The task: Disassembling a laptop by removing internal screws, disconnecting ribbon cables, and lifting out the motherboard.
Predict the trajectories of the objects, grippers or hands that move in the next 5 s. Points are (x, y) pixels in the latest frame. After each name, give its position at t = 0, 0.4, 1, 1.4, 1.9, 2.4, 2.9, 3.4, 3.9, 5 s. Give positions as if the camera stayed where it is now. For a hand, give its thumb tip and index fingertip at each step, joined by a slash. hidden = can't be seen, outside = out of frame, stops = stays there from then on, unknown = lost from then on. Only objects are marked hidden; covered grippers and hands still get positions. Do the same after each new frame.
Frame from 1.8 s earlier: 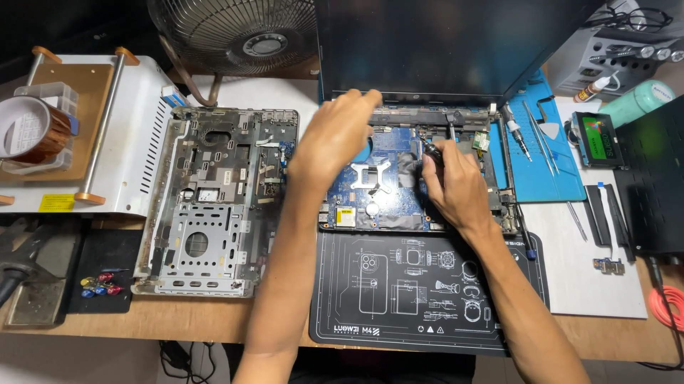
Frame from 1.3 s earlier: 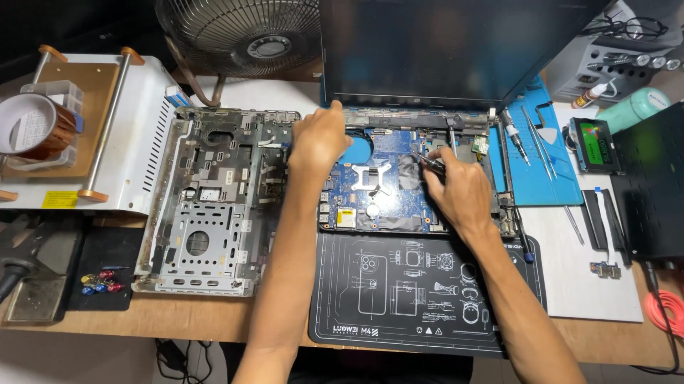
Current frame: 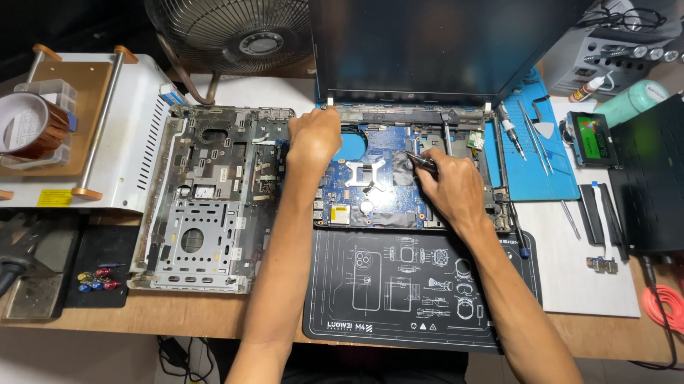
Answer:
left hand: (320, 138)/(327, 117) (321, 137)/(328, 134) (322, 123)/(329, 125) (328, 120)/(334, 118) (319, 124)/(324, 125) (322, 129)/(323, 129) (322, 129)/(323, 129) (310, 119)/(319, 114) (318, 116)/(325, 112) (304, 106)/(317, 120)

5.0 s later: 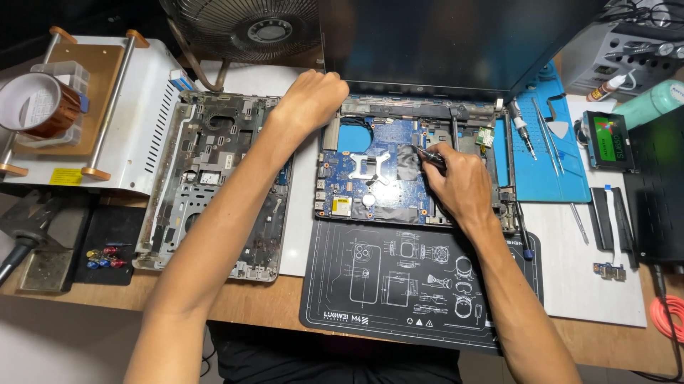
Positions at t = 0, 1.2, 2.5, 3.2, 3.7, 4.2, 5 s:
blue laptop motherboard: (379, 171) (379, 171) (378, 168) (378, 168) (378, 166) (377, 163) (384, 195)
precision screwdriver: (432, 157) (432, 156) (437, 154) (430, 154) (430, 154) (431, 154) (468, 145)
left hand: (310, 94)/(322, 109) (324, 110)/(334, 104) (367, 156)/(359, 139) (373, 156)/(367, 141) (377, 154)/(378, 125) (374, 150)/(379, 126) (376, 179)/(381, 156)
right hand: (427, 161)/(432, 151) (426, 163)/(428, 158) (430, 158)/(432, 153) (424, 161)/(425, 155) (421, 161)/(423, 152) (422, 157)/(422, 147) (446, 135)/(436, 138)

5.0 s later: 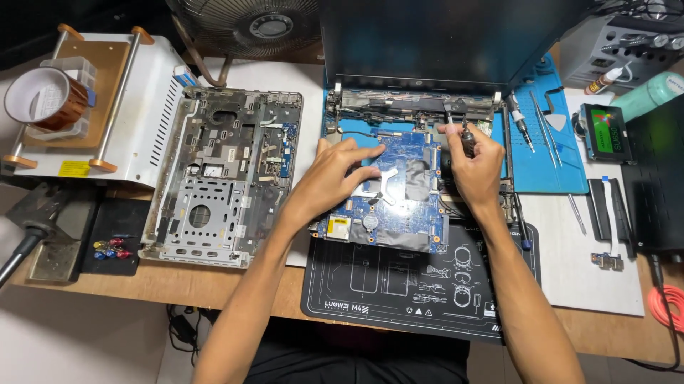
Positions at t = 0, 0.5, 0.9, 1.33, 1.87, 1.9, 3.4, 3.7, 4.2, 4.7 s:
blue laptop motherboard: (385, 189) (351, 160) (325, 155) (232, 167) (213, 174) stops
laptop chassis with screen: (418, 103) (418, 103) (418, 103) (418, 103) (418, 103) (418, 103) (418, 103) (418, 103) (419, 94) (418, 123)
precision screwdriver: (467, 139) (432, 168) (425, 167) (423, 163) (424, 163) (424, 163) (439, 115) (470, 54) (471, 19) (472, 109)
left hand: (376, 173)/(381, 150) (334, 148)/(327, 124) (303, 147)/(289, 126) (220, 165)/(189, 153) (204, 170)/(177, 169) (205, 170)/(177, 169) (409, 242)/(407, 207) stops
right hand: (445, 129)/(435, 132) (421, 165)/(408, 152) (417, 168)/(403, 151) (419, 165)/(406, 151) (415, 163)/(404, 156) (415, 164)/(404, 156) (430, 116)/(430, 112) (451, 37)/(458, 18) outside (456, 86)/(476, 47)

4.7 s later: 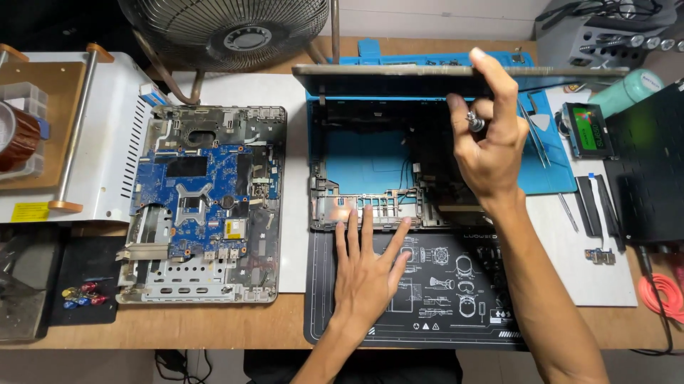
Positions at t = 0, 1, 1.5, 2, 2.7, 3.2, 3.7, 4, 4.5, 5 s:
precision screwdriver: (474, 123) (454, 159) (452, 163) (464, 171) (535, 152) (543, 152) (550, 149) (523, 143) (451, 171) (453, 173)
flat black pry tool: hidden hidden (422, 143) (439, 147) (515, 126) (528, 128) (522, 131) (523, 141) (525, 156) (525, 156)
left hand: (409, 254)/(407, 216) (407, 259)/(403, 218) (404, 261)/(402, 220) (403, 257)/(401, 219) (402, 254)/(398, 215) (405, 253)/(402, 215) (404, 253)/(398, 216) (396, 253)/(391, 224) (284, 242)/(271, 218) (215, 242)/(193, 226)
right hand: (455, 98)/(478, 60) (438, 155)/(447, 153) (436, 157)/(443, 150) (453, 167)/(461, 162) (523, 152)/(531, 163) (532, 152)/(540, 157) (533, 139)/(549, 152) (508, 130)/(521, 154) (434, 168)/(448, 176) (434, 166)/(447, 174)

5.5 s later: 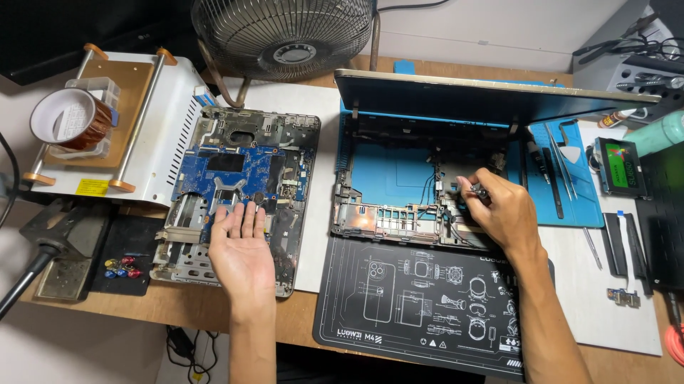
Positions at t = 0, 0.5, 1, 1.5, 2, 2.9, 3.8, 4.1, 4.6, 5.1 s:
blue laptop motherboard: (228, 193) (228, 193) (228, 193) (228, 193) (229, 194) (300, 212) (392, 263) (410, 267) (426, 274) (417, 298)
laptop chassis with screen: (432, 153) (432, 153) (432, 153) (432, 153) (432, 153) (432, 153) (432, 153) (437, 149) (439, 146) (378, 161)
precision screwdriver: (480, 192) (480, 191) (465, 193) (285, 158) (289, 143) (406, 160) (531, 127) (502, 106) (533, 85) (429, 79)
left hand: (228, 217)/(218, 210) (224, 217)/(218, 207) (223, 238)/(214, 224) (221, 270)/(208, 255) (207, 255)/(212, 243) (285, 270)/(290, 247) (375, 318)/(360, 285) (391, 319)/(380, 283) (397, 331)/(393, 292) (379, 361)/(375, 322)
right hand: (459, 184)/(469, 189) (461, 182)/(471, 189) (448, 185)/(458, 192) (288, 166)/(286, 155) (276, 154)/(284, 148) (367, 162)/(371, 159) (487, 113)/(517, 73) (510, 108)/(504, 91) (515, 77)/(501, 67) (393, 63)/(389, 54)

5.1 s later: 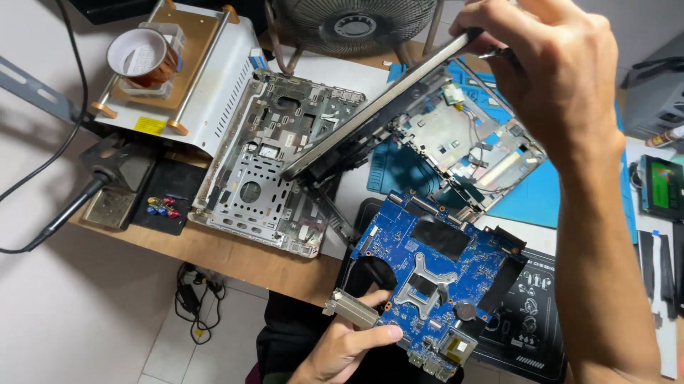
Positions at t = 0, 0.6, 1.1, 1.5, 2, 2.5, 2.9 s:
blue laptop motherboard: (436, 279) (365, 253) (340, 238) (343, 241) (375, 261) (433, 232) (462, 192)
laptop chassis with screen: (422, 139) (276, 140) (251, 133) (253, 134) (252, 149) stops
precision screwdriver: (500, 53) hidden hidden hidden (273, 69) (526, 133) (538, 163)
left hand: (395, 327)/(390, 296) (342, 303)/(328, 279) (324, 284)/(316, 256) (328, 290)/(317, 263) (355, 306)/(345, 282) (388, 234)/(383, 234) (437, 166)/(418, 177)
right hand: (466, 35)/(466, 23) (264, 31)/(263, 25) (233, 27)/(221, 22) (231, 53)/(226, 40) (284, 64)/(265, 33) (520, 142)/(524, 132) (525, 172)/(544, 155)

